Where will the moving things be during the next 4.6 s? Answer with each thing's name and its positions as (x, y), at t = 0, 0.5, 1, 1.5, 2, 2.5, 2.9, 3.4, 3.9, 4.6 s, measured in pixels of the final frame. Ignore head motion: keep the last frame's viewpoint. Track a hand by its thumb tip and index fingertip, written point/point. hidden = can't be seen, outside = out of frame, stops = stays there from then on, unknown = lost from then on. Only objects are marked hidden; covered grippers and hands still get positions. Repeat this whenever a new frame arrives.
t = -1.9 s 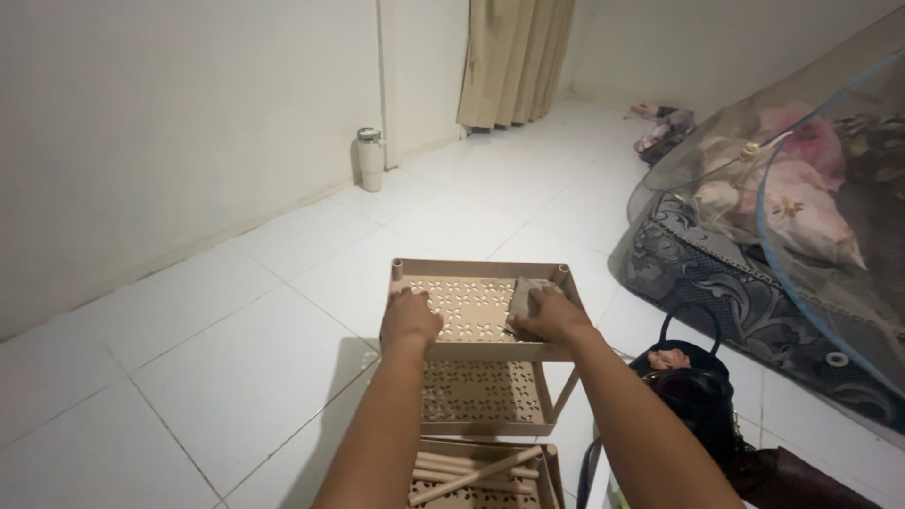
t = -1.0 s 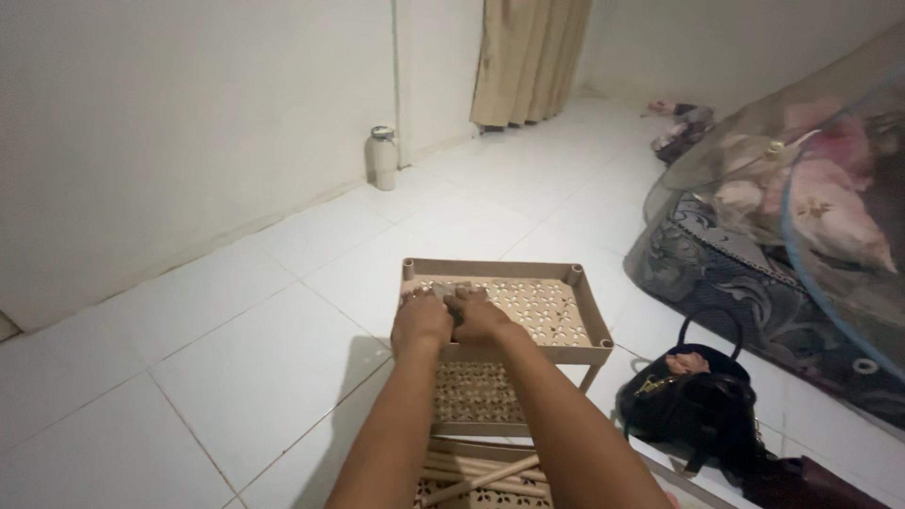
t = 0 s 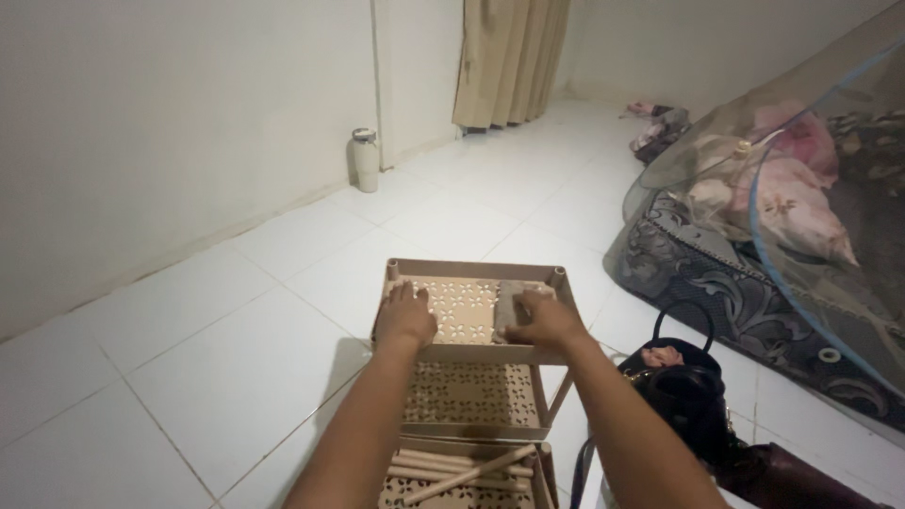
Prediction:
gray cleaning cloth: (515, 308) (508, 302) (422, 302) (439, 295) (511, 300) (504, 301) (420, 300) (413, 300) (465, 297) (521, 300)
left hand: (435, 313)/(422, 288) (507, 310)/(505, 283) (430, 315)/(415, 279) (464, 306)/(447, 276) (534, 319)/(536, 283) (516, 321)/(518, 284) (437, 316)/(431, 278) (432, 312)/(417, 280) (486, 307)/(479, 277) (541, 323)/(549, 286)
right hand: (507, 337)/(522, 300) (526, 324)/(545, 288) (537, 314)/(572, 279) (542, 306)/(572, 277) (548, 295)/(571, 281) (546, 300)/(565, 271) (544, 300)/(558, 279) (546, 314)/(557, 275) (548, 305)/(561, 273) (550, 291)/(562, 293)

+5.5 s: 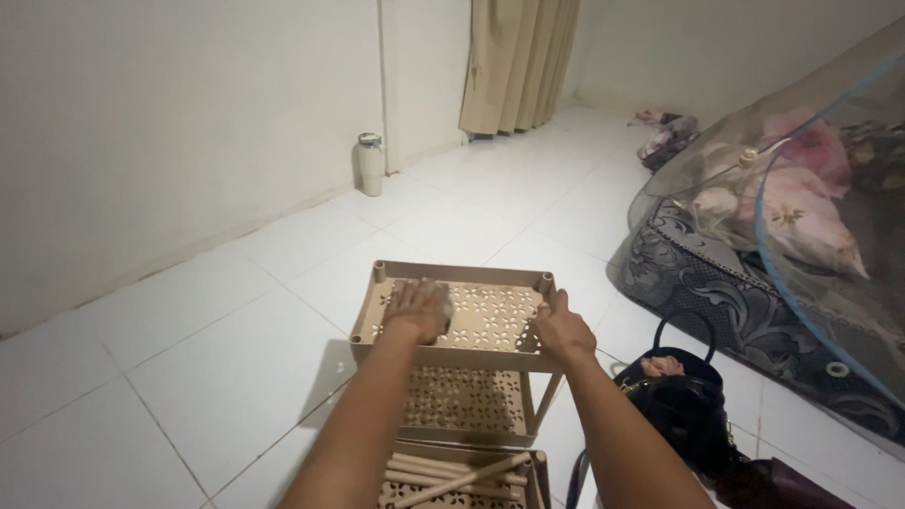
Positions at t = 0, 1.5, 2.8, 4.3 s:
gray cleaning cloth: (426, 303) (490, 307) (415, 303) (499, 309)
left hand: (446, 306)/(443, 280) (513, 316)/(507, 288) (437, 315)/(431, 282) (521, 316)/(518, 291)

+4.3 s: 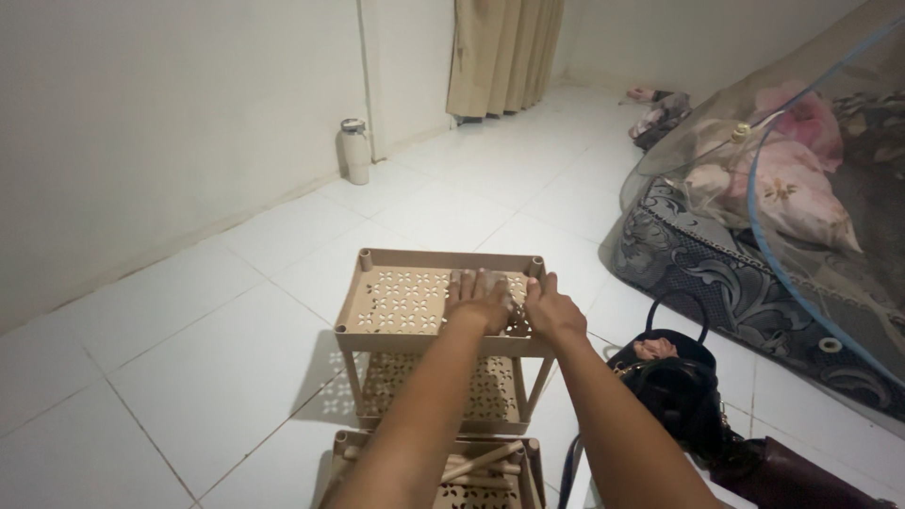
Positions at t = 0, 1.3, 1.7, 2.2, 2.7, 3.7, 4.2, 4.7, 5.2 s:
gray cleaning cloth: (484, 294) (430, 292) (393, 292) (411, 293) (478, 293) (469, 292) (400, 294) (407, 291) (471, 293)
left hand: (507, 300)/(504, 274) (452, 302)/(446, 270) (418, 304)/(408, 272) (433, 300)/(425, 270) (504, 304)/(496, 275) (489, 311)/(490, 276) (421, 305)/(415, 274) (432, 301)/(422, 270) (500, 302)/(491, 275)

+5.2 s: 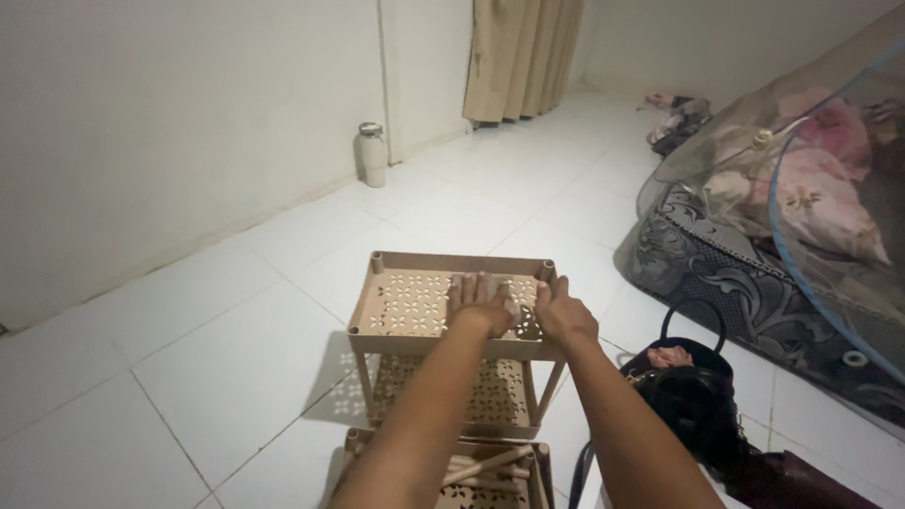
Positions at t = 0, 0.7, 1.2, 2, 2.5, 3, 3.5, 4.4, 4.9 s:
gray cleaning cloth: (485, 297) (512, 298) (437, 294) (425, 298) (451, 300) (480, 458) (425, 483) stops
left hand: (514, 306)/(505, 279) (525, 310)/(533, 285) (459, 312)/(455, 275) (414, 286)/(425, 264) (444, 295)/(446, 260) (457, 462)/(479, 435) (397, 410)/(391, 398) (350, 343)/(362, 338) (353, 340)/(370, 334)
right hand: (543, 284)/(558, 285) (544, 285)/(558, 288) (543, 286)/(557, 286) (543, 286)/(558, 286) (542, 287)/(557, 288) (542, 286)/(557, 288) (541, 286)/(555, 288) (563, 341)/(554, 325) (551, 348)/(567, 324)

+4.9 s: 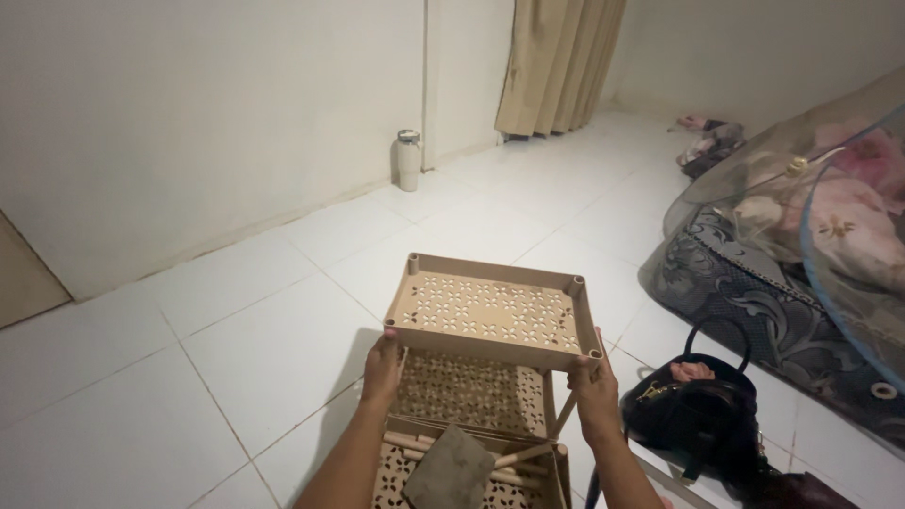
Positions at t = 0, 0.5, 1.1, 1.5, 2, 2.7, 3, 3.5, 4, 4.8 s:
beige two-tier plastic rack: (485, 341) (487, 340) (485, 342) (486, 342) (486, 341) (489, 330) stops
left hand: (388, 334)/(402, 331) (388, 329)/(393, 363) (388, 331)/(391, 367) (388, 329)/(392, 366) (389, 331)/(397, 363) (400, 342)/(420, 354) (413, 348)/(426, 353) (434, 357)/(441, 364) (401, 367)/(419, 361) (420, 297)/(409, 268)
right hand: (579, 353)/(593, 332) (586, 348)/(575, 354) (585, 348)/(574, 356) (585, 346)/(574, 353) (586, 346)/(575, 352) (592, 321)/(582, 333) (591, 309)/(582, 319) (591, 297)/(589, 300) (443, 362)/(487, 360) (431, 388)/(439, 383)

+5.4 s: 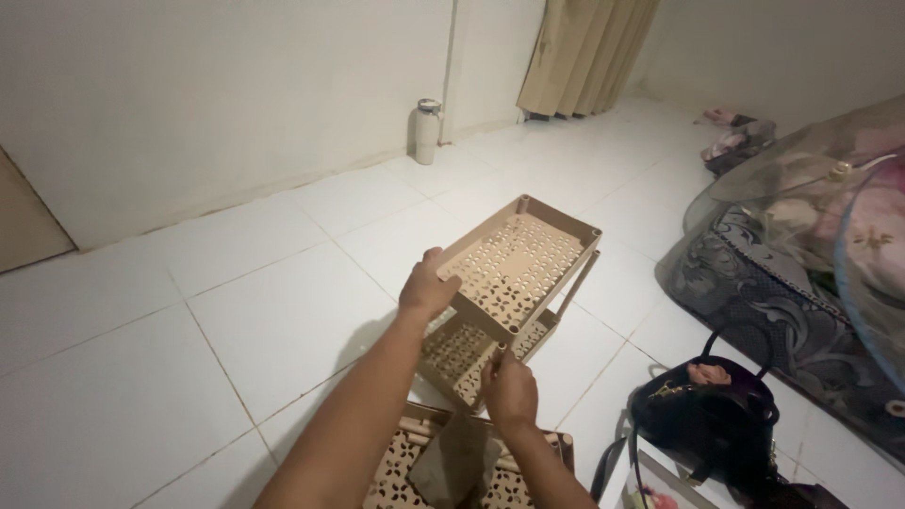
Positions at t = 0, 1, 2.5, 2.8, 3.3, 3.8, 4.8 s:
left hand: (458, 279)/(437, 248) (469, 322)/(448, 296) (465, 324)/(464, 323) (430, 314)/(461, 330) (471, 269)/(463, 284) (469, 288)/(461, 293) (461, 289)/(440, 294)
right hand: (489, 364)/(495, 363) (565, 345)/(564, 333) (569, 339)/(561, 325) (570, 338)/(557, 330) (558, 361)/(594, 365) (448, 352)/(463, 332) (453, 350)/(458, 347)

